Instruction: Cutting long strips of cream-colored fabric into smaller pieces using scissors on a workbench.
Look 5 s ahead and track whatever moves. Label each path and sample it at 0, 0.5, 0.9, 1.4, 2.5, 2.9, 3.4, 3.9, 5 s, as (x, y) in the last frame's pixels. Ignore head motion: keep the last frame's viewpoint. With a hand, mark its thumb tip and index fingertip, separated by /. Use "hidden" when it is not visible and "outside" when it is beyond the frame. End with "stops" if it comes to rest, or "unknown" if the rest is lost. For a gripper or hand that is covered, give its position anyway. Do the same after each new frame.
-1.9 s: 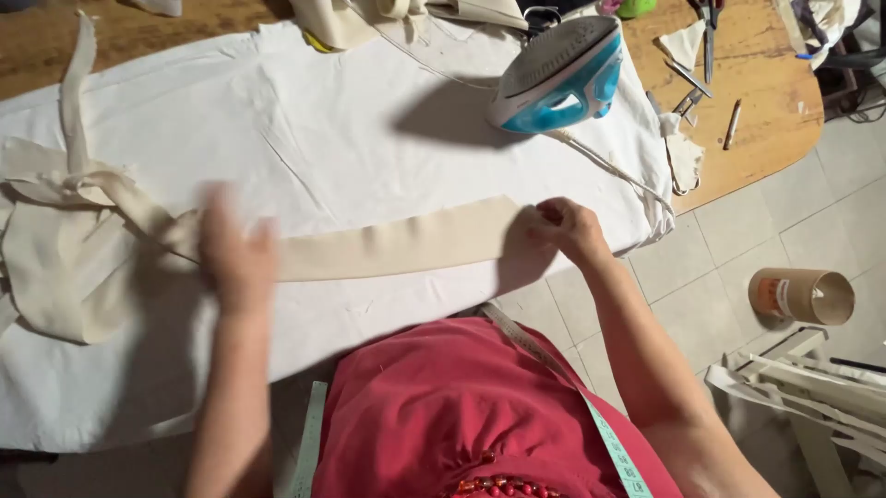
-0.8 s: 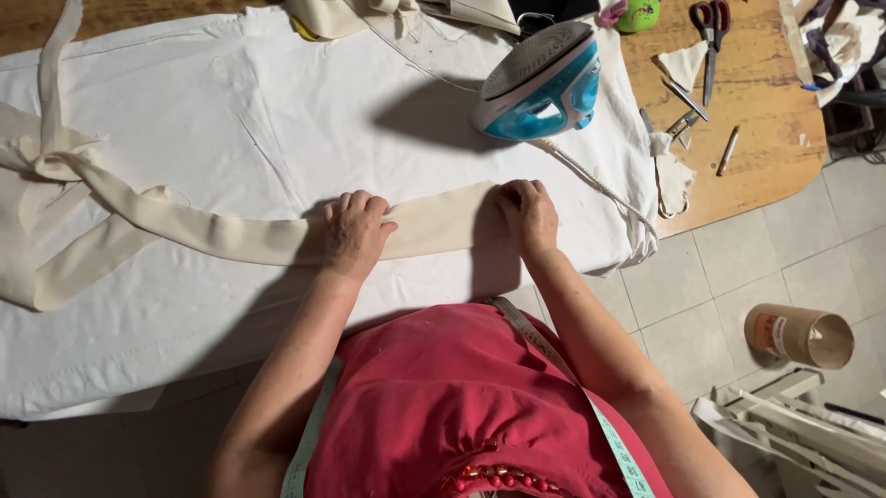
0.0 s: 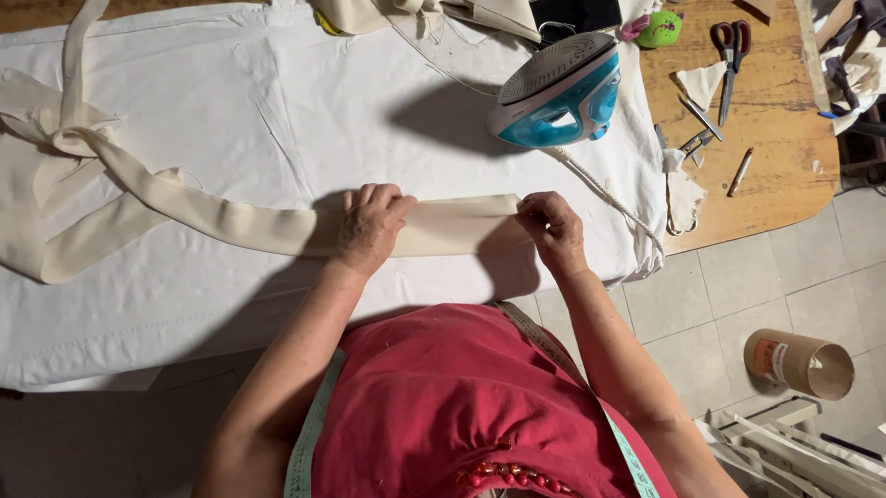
long cream fabric strip: (284, 231) (284, 231) (289, 198) (266, 212) (241, 215) (229, 216) (233, 216) (251, 212) (224, 211)
left hand: (403, 225)/(407, 207) (469, 207)/(474, 187) (500, 233)/(504, 215) (459, 219)/(482, 175) (443, 214)/(431, 199) (439, 207)/(433, 211) (427, 225)/(421, 213) (439, 205)/(421, 195) (380, 171)/(396, 176)
right hand: (516, 215)/(521, 210) (521, 217)/(521, 218) (541, 209)/(551, 217) (476, 245)/(476, 242) (462, 186)/(469, 186) (460, 187)/(460, 189) (457, 192)/(454, 199) (469, 197)/(461, 207) (493, 188)/(483, 190)

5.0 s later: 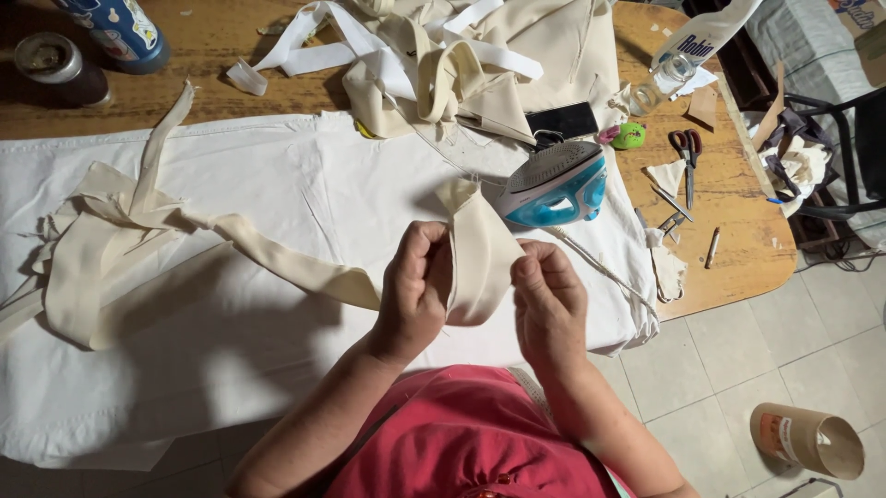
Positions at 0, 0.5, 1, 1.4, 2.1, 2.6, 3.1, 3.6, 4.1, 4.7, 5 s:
long cream fabric strip: (313, 274) (319, 277) (324, 277) (321, 278) (324, 275) (328, 272) (324, 272) (321, 273) (326, 274) (331, 274) (338, 272)
left hand: (442, 242)/(454, 246) (511, 298)/(500, 288) (503, 272)/(504, 254) (504, 271)/(503, 244) (481, 250)/(474, 238) (500, 271)/(509, 257) (509, 282)/(515, 256) (501, 269)/(504, 260) (498, 266)/(494, 250) (515, 261)/(502, 255) (533, 269)/(497, 189)
right hand: (525, 257)/(516, 258) (522, 280)/(529, 273) (531, 288)/(544, 262) (522, 281)/(526, 275) (538, 266)/(536, 256) (533, 268)/(539, 264) (551, 263)/(546, 257) (548, 259)/(545, 251) (552, 258)/(549, 247) (537, 261)/(543, 251) (517, 307)/(552, 256)

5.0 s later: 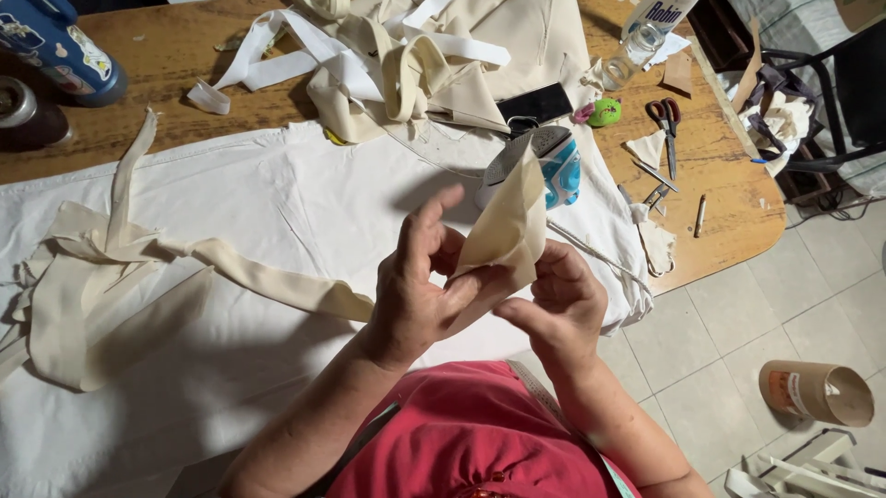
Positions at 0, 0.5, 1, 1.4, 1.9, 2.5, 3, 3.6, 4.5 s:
long cream fabric strip: (305, 290) (310, 290) (313, 290) (317, 293) (338, 299) (353, 302) stops
left hand: (502, 265)/(454, 188) (501, 265)/(494, 262) (492, 301)/(496, 289) (485, 288)/(471, 273) (482, 289)/(485, 261) (507, 298)/(507, 299) (485, 298)/(503, 288) (516, 336)/(513, 291) (517, 341)/(495, 309)
right hand: (494, 303)/(524, 247) (516, 267)/(528, 263) (518, 274)/(548, 258) (525, 270)/(552, 262) (527, 270)/(551, 266) (540, 286)/(546, 261) (514, 324)/(512, 280) (530, 276)/(532, 260) (500, 324)/(494, 285)

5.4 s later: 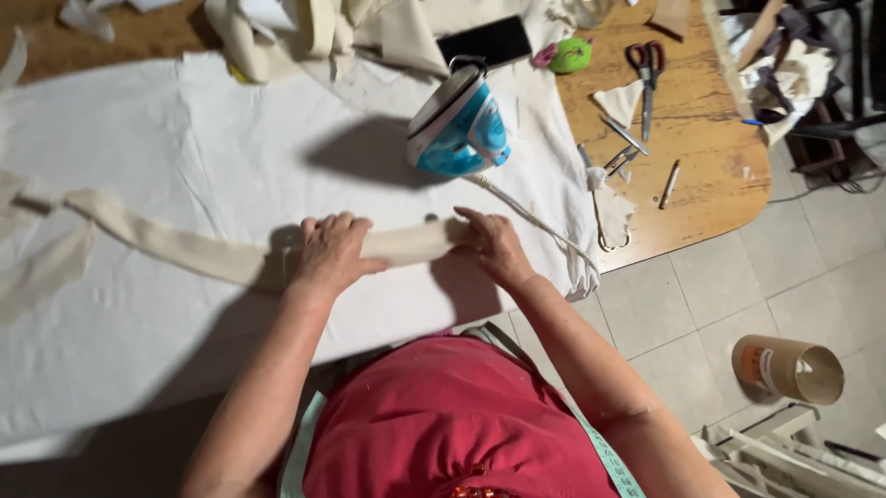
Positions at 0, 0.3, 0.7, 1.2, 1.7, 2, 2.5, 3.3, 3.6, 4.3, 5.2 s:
long cream fabric strip: (235, 261) (220, 258) (263, 196) (283, 153) (299, 180) (253, 199) (225, 208) (206, 207) (213, 212) (184, 247) (191, 253)
silver metal scissors: (595, 196) (595, 196) (595, 196) (595, 196) (595, 196) (595, 196) (597, 206) (594, 276) (533, 356) (474, 383) (444, 367)
small cream fabric scrap: (613, 213) (613, 213) (613, 213) (613, 213) (622, 210) (626, 191) (648, 164) stops
left hand: (386, 269)/(369, 227) (360, 272)/(359, 251) (211, 162)/(202, 148) (324, 256)/(382, 275) (375, 247)/(380, 212) (402, 263)/(401, 225) (384, 287)/(388, 242) (375, 268)/(364, 221) (373, 282)/(343, 206) (352, 328)/(323, 238) (362, 335)/(334, 247)
right hand: (471, 252)/(457, 206) (437, 260)/(451, 226) (441, 265)/(453, 261) (400, 258)/(398, 256) (600, 223)/(624, 208) (623, 190)/(630, 187) (597, 228)/(612, 227) (591, 308)/(571, 279) (572, 390)/(514, 331) (503, 413)/(493, 341) (479, 398)/(480, 342)

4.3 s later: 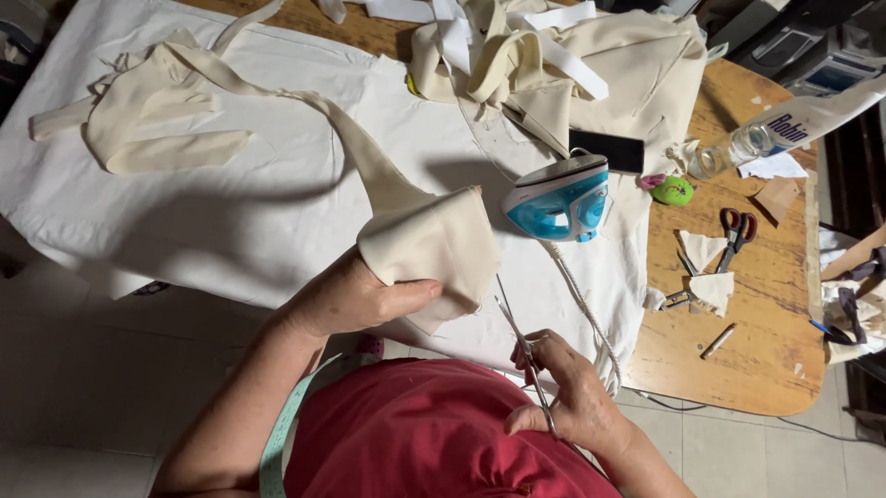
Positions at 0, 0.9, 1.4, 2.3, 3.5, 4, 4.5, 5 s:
silver metal scissors: (527, 360) (513, 333) (518, 329) (528, 328) (521, 324) (523, 331) (519, 318) (518, 313)
left hand: (439, 282)/(456, 207) (443, 293)/(460, 217) (444, 298)/(471, 220) (445, 236)/(458, 220) (438, 250)/(444, 167) (445, 251)/(451, 167) (448, 275)/(452, 187) (443, 277)/(452, 207)
right hand: (507, 430)/(521, 371) (494, 405)/(513, 363) (500, 406)/(526, 376) (505, 402)/(526, 360) (501, 402)/(523, 358) (505, 420)/(509, 331) (501, 399)/(513, 346) (496, 390)/(511, 349)

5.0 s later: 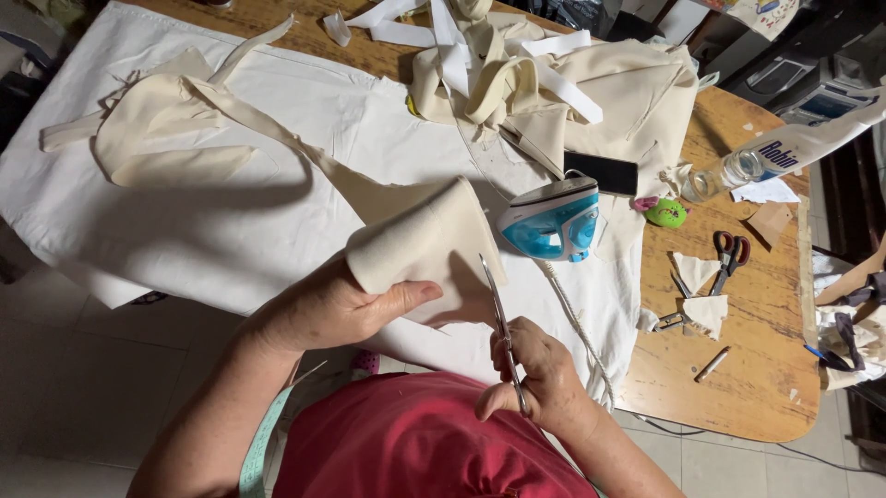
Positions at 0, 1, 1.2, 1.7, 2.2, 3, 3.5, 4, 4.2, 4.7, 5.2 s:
long cream fabric strip: (360, 194) (330, 167) (339, 177) (349, 185) (358, 192) (359, 201) (366, 214) (327, 179) (325, 180) (344, 196) (358, 204)
left hand: (433, 297)/(443, 229) (414, 245)/(426, 214) (427, 256)/(440, 192) (430, 256)/(436, 166) (438, 277)/(446, 176) (438, 290)/(451, 193) (447, 311)/(465, 212) (392, 254)/(435, 194) (429, 260)/(452, 200) (431, 272)/(436, 157) (427, 293)/(443, 216)
right hand: (484, 411)/(501, 370) (481, 405)/(507, 374) (483, 414)/(503, 367) (481, 401)/(510, 371) (483, 403)/(505, 360) (474, 398)/(507, 367) (474, 406)/(495, 360) (473, 403)/(504, 377) (471, 408)/(504, 375) (470, 403)/(501, 368) (466, 410)/(491, 367)

